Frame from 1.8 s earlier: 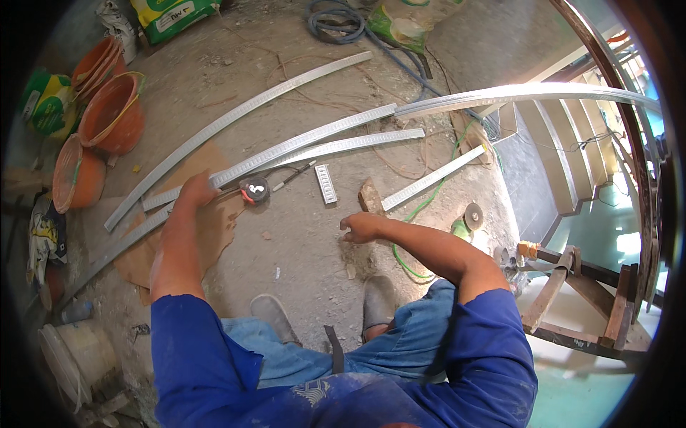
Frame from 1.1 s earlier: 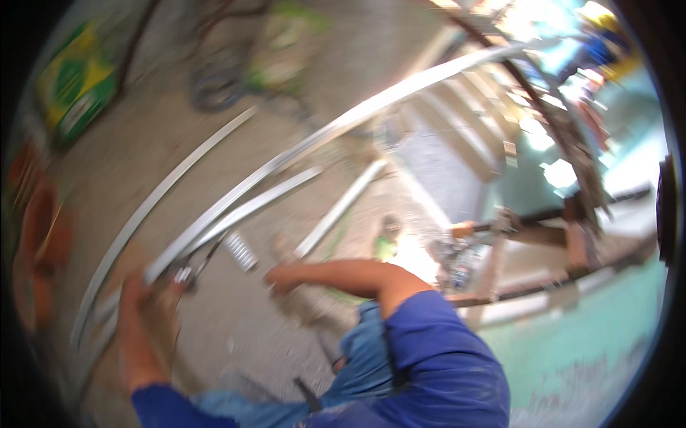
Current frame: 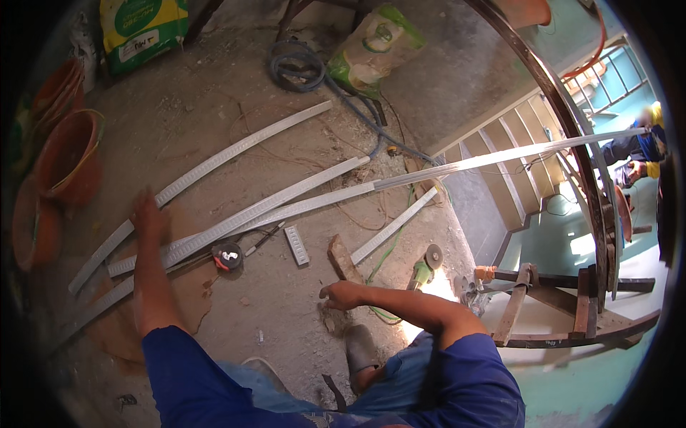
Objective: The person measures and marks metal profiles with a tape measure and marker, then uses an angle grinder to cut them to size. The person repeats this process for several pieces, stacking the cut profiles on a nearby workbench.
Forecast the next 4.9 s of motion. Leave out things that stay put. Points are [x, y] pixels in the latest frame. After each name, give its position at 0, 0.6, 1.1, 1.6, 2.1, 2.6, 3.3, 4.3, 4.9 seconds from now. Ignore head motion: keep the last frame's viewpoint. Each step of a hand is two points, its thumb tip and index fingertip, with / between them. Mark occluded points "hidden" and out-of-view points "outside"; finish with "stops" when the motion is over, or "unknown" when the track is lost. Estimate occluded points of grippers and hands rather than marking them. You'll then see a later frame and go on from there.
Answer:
long silver metal profile: [184, 249] [184, 249] [184, 249] [184, 249] [184, 249] [184, 249] [178, 250] [222, 273] [195, 306]
left hand: [165, 211]/[146, 186] [159, 212]/[141, 190] [165, 214]/[150, 194] [161, 216]/[149, 195] [158, 213]/[148, 192] [158, 214]/[146, 193] [159, 222]/[146, 196] [237, 280]/[231, 264] [247, 296]/[238, 281]
right hand: [327, 306]/[324, 298] [318, 308]/[313, 302] [316, 307]/[312, 303] [318, 309]/[314, 304] [321, 308]/[318, 305] [320, 309]/[316, 304] [319, 306]/[316, 301] [340, 194]/[342, 191] [306, 211]/[297, 204]

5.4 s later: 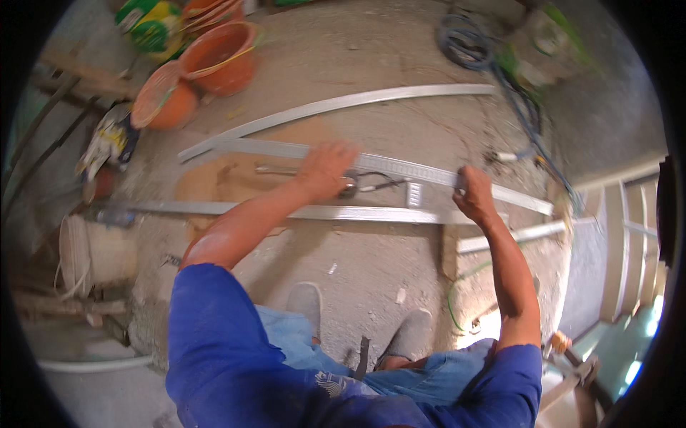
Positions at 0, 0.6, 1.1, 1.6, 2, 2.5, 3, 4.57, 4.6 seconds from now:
long silver metal profile: [295, 212] [295, 212] [295, 212] [295, 212] [316, 203] [303, 182] [302, 151] [303, 144] [303, 144]
medium-length silver metal profile: [391, 166] [408, 197] [387, 230] [383, 242] [377, 264] [386, 264] [401, 261] [396, 208] [397, 207]
left hand: [347, 178]/[354, 150] [350, 224]/[352, 205] [362, 257]/[361, 242] [358, 280]/[352, 265] [335, 225]/[341, 202] [310, 195]/[315, 187] [309, 164]/[309, 150] [333, 230]/[335, 205] [333, 231]/[334, 206]
right hand: [457, 192]/[460, 176] [469, 216]/[470, 209] [424, 263]/[430, 240] [411, 273]/[415, 254] [420, 282]/[420, 265] [420, 279]/[420, 264] [418, 277]/[416, 261] [467, 233]/[465, 225] [467, 233]/[464, 225]

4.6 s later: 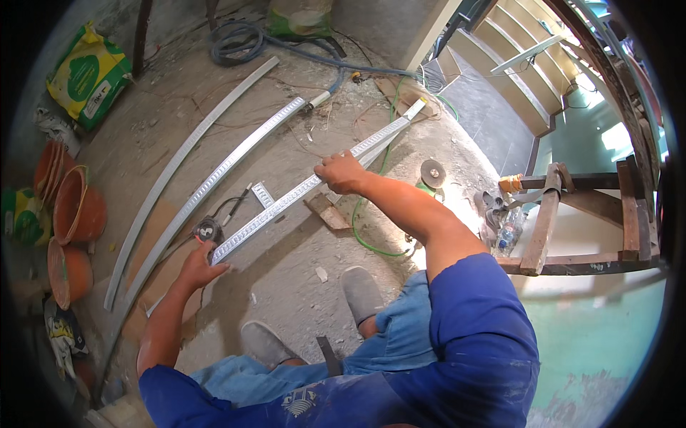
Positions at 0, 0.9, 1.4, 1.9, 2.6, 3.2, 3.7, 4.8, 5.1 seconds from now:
medium-length silver metal profile: [274, 209] [273, 199] [254, 204] [258, 211] [274, 185] hidden hidden hidden hidden
left hand: [227, 269]/[215, 250] [216, 258]/[206, 239] [219, 235]/[210, 226] [233, 245]/[222, 236] [237, 237]/[226, 222] [91, 28]/[91, 28] unknown
right hand: [330, 180]/[324, 176] [329, 172]/[322, 171] [345, 167]/[340, 156] [354, 161]/[347, 156] [297, 181]/[295, 178] [364, 244]/[372, 195] unknown

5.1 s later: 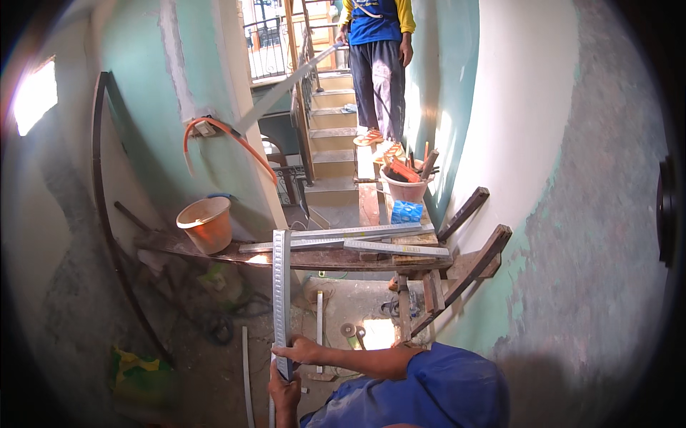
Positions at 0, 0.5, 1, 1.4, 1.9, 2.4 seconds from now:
medium-length silver metal profile: [283, 348] [292, 386] [291, 409] [296, 390] hidden hidden
left hand: [296, 375]/[278, 361] [305, 397]/[298, 395] [303, 423]/[293, 421] [311, 405]/[303, 405] unknown
right hand: [274, 350]/[277, 353] [399, 385]/[403, 376] [402, 392]/[406, 395] [409, 382]/[414, 385] [397, 379]/[398, 380] [401, 383]/[402, 383]

